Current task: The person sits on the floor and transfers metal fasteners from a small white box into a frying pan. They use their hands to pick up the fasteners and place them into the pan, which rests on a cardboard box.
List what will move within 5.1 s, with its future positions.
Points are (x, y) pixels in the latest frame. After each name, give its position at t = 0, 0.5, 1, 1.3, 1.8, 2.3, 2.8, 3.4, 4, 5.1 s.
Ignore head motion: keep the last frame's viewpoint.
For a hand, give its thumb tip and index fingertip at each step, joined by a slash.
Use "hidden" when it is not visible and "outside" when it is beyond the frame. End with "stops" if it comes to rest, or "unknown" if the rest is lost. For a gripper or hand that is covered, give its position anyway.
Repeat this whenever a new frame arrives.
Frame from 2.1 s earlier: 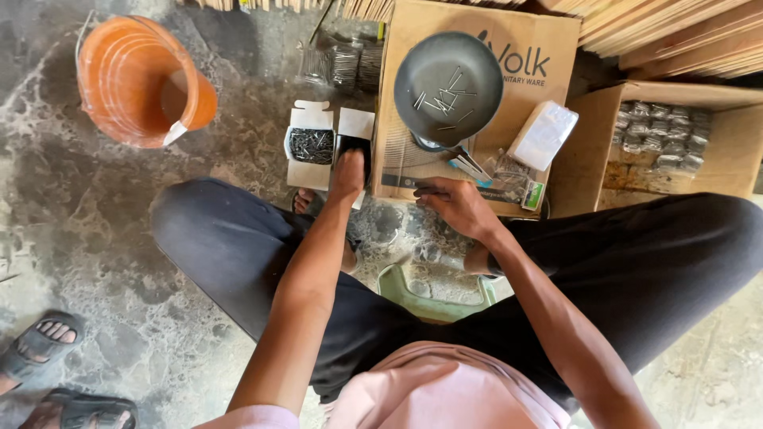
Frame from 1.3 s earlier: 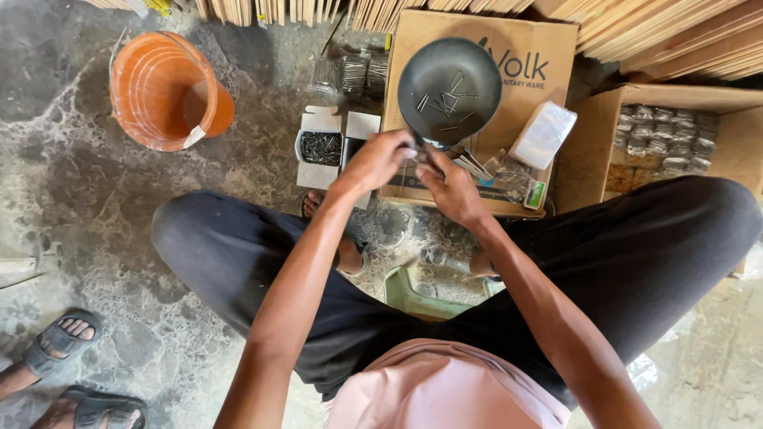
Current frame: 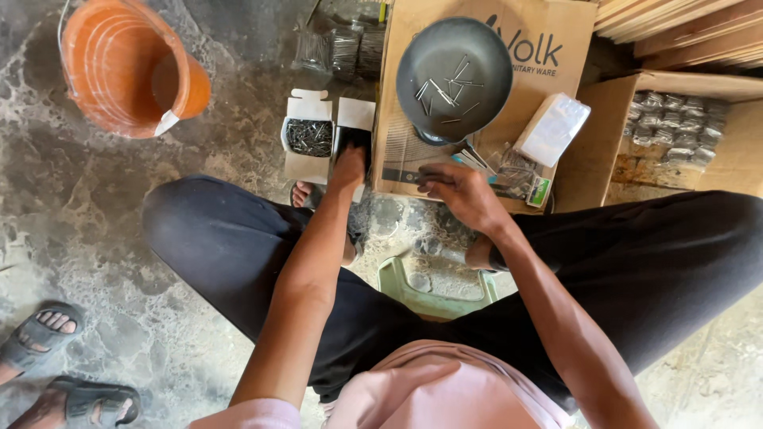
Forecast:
small metal nails: hidden hidden hidden hidden (418, 170) (451, 131) hidden hidden hidden hidden
left hand: (356, 159)/(362, 156) (359, 161)/(366, 164) (359, 150)/(359, 151) (361, 139)/(356, 133) (417, 169)/(419, 161) (365, 142)/(368, 142) (356, 162)/(360, 162) (359, 161)/(365, 163) (358, 163)/(362, 162) (382, 160)/(380, 162)
right hand: (427, 188)/(418, 169) (415, 199)/(404, 182) (415, 200)/(405, 182) (412, 197)/(405, 180) (404, 180)/(396, 180) (438, 163)/(455, 126) (414, 195)/(409, 173) (414, 195)/(405, 176) (415, 197)/(404, 180) (413, 188)/(408, 167)

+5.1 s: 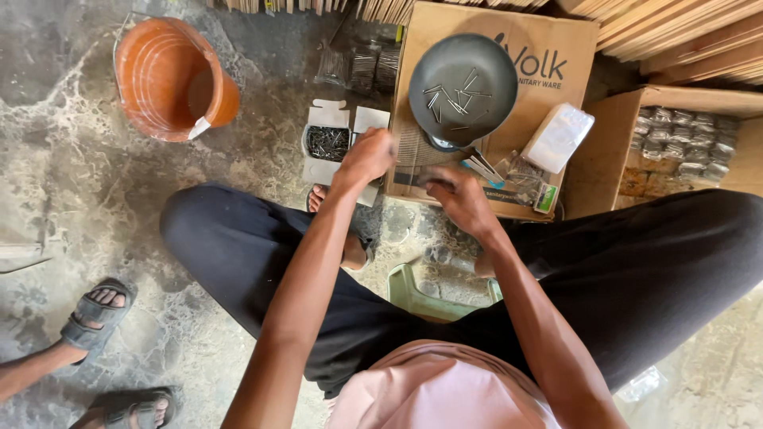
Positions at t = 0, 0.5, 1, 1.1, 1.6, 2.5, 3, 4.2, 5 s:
small metal nails: hidden (439, 166) (458, 134) hidden hidden hidden hidden hidden hidden
left hand: (395, 164)/(393, 166) (434, 170)/(441, 169) (366, 173)/(370, 166) (366, 173)/(370, 163) (373, 172)/(375, 174) (376, 171)/(377, 176) (377, 171)/(375, 174) (375, 163)/(373, 164) (429, 160)/(439, 155)
right hand: (422, 186)/(418, 166) (438, 173)/(430, 171) (451, 164)/(463, 132) (439, 171)/(447, 142) (420, 189)/(419, 166) (417, 189)/(415, 168) (419, 194)/(417, 172) (415, 195)/(413, 178) (427, 170)/(423, 175)

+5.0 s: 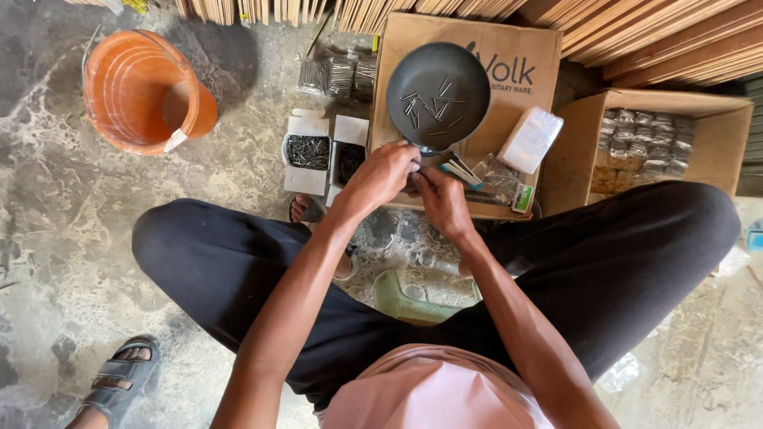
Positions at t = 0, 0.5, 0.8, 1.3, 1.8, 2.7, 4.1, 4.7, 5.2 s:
small metal nails: (416, 168) (446, 136) hidden hidden hidden hidden hidden hidden hidden
left hand: (411, 166)/(420, 162) (356, 179)/(359, 179) (350, 183)/(349, 175) (354, 176)/(358, 177) (355, 176)/(360, 177) (355, 172)/(360, 174) (350, 188)/(351, 189) (354, 175)/(359, 179) (356, 176)/(361, 181)
right hand: (409, 176)/(405, 181) (449, 152)/(460, 129) (432, 172)/(427, 157) (409, 198)/(402, 183) (411, 198)/(403, 185) (413, 197)/(406, 186) (431, 166)/(462, 134) (406, 203)/(399, 184) (405, 197)/(397, 180)

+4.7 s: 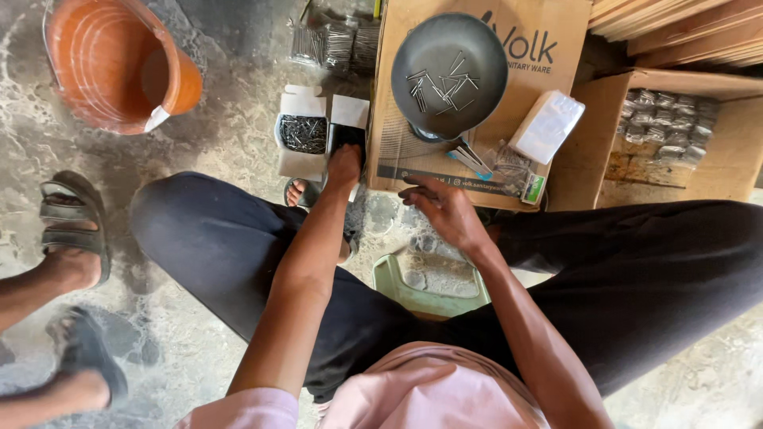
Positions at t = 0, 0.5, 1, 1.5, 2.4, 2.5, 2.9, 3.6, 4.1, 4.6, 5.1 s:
small metal nails: hidden hidden hidden (364, 135) (442, 155) (451, 143) hidden hidden hidden hidden hidden
left hand: (352, 157)/(356, 162) (354, 159)/(359, 164) (355, 155)/(353, 156) (360, 154)/(363, 142) (381, 157)/(387, 159) (359, 153)/(359, 149) (354, 164)/(350, 147) (353, 166)/(355, 166) (353, 163)/(356, 161) (354, 158)/(356, 153) (373, 139)/(374, 135)
right hand: (410, 200)/(403, 178) (409, 193)/(401, 173) (414, 193)/(406, 178) (409, 194)/(404, 179) (441, 166)/(436, 161) (442, 163)/(450, 136) (440, 167)/(463, 123) (422, 184)/(423, 171) (409, 164)/(422, 158) (414, 160)/(423, 160) (418, 162)/(421, 146)

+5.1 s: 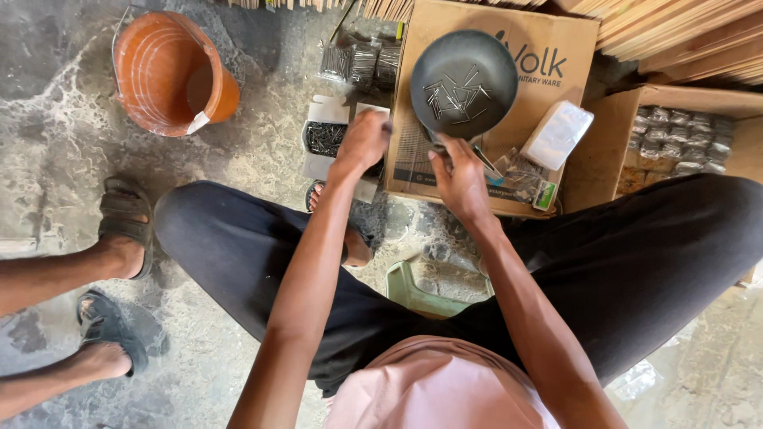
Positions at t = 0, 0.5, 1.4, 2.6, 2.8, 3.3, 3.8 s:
left hand: (390, 139)/(392, 135) (411, 148)/(414, 144) (371, 162)/(375, 166) (439, 142)/(443, 136) (441, 143)/(442, 134) (375, 167)/(373, 159) (374, 168)/(376, 168)
right hand: (431, 155)/(434, 140) (437, 155)/(435, 149) (436, 159)/(435, 153) (436, 154)/(428, 146) (438, 153)/(436, 147) (435, 161)/(441, 132) (422, 185)/(420, 162)

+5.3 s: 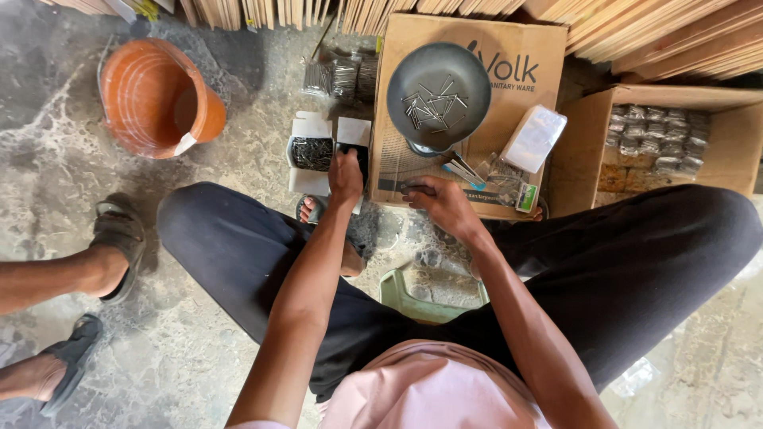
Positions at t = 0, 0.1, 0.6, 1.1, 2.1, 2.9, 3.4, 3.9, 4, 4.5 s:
small metal nails: hidden (343, 145) (423, 160) (431, 148) hidden hidden hidden hidden hidden hidden
small metal nails: hidden hidden hidden hidden hidden hidden hidden hidden (385, 155) (419, 159)
left hand: (354, 167)/(352, 157) (358, 167)/(354, 155) (417, 164)/(422, 163) (426, 144)/(433, 137) (361, 186)/(358, 172) (355, 178)/(360, 179) (355, 173)/(361, 178) (365, 163)/(371, 162) (384, 165)/(392, 158) (377, 162)/(382, 161)
right hand: (407, 197)/(405, 182) (407, 195)/(404, 180) (419, 162)/(416, 152) (439, 147)/(440, 142) (402, 192)/(396, 175) (396, 205)/(388, 192) (400, 204)/(393, 191) (404, 194)/(400, 181) (405, 186)/(403, 169) (416, 170)/(415, 170)

